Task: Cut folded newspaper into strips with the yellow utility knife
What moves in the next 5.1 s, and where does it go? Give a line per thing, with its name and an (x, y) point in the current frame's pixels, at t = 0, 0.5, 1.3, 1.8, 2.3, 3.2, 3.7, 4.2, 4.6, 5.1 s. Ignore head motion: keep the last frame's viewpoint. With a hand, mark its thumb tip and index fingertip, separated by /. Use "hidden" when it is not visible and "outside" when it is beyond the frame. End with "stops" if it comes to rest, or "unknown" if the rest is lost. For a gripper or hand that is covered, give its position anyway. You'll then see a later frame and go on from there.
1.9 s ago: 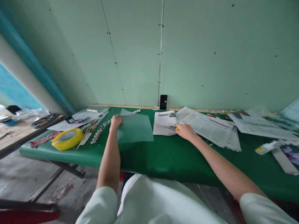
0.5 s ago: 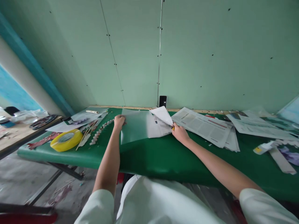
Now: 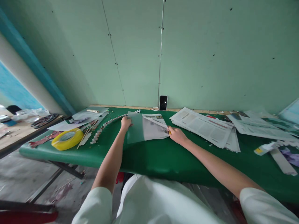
translucent plastic sheet: (139, 128) (137, 130) (139, 132) (139, 134) (140, 138) (138, 127) (138, 127) (138, 127) (138, 127) (140, 139)
yellow utility knife: (170, 132) (169, 136) (169, 132) (169, 131) (170, 132) (173, 140) (173, 141) (174, 141) (176, 141) (173, 136)
left hand: (132, 120)/(132, 118) (136, 122)/(136, 120) (138, 123)/(134, 119) (137, 124)/(136, 120) (142, 123)/(139, 118) (159, 122)/(154, 120) (164, 122)/(163, 119) (165, 122)/(163, 117) (164, 121)/(163, 117) (145, 125)/(142, 119)
right hand: (170, 132)/(166, 129) (167, 139)/(161, 130) (166, 132)/(166, 129) (167, 132)/(165, 130) (169, 133)/(166, 129) (173, 142)/(168, 136) (173, 142)/(170, 139) (173, 143)/(170, 140) (175, 143)/(171, 142) (171, 137)/(169, 137)

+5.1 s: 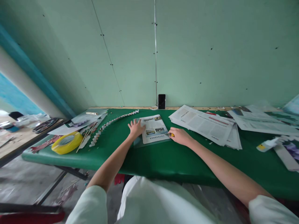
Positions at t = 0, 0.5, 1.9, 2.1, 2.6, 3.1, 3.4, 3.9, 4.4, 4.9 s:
translucent plastic sheet: (139, 139) (140, 141) (133, 129) stops
left hand: (144, 125)/(140, 120) (143, 127)/(138, 124) (157, 127)/(162, 126) (159, 129)/(164, 130) (163, 137)/(164, 131) stops
right hand: (170, 136)/(168, 136) (168, 134)/(163, 128) (168, 135)/(164, 131) (172, 138)/(170, 130) (171, 142)/(172, 140) (171, 140)/(173, 141) stops

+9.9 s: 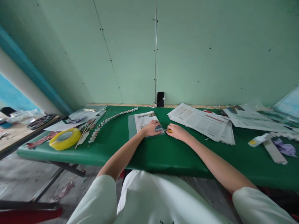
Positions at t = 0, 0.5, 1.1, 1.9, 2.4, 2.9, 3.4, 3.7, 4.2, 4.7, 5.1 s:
left hand: (162, 132)/(161, 127) (162, 132)/(161, 128) (162, 132)/(162, 128) (162, 132)/(161, 128) (162, 132)/(162, 128) (158, 127)/(160, 126) (156, 128)/(160, 126) stops

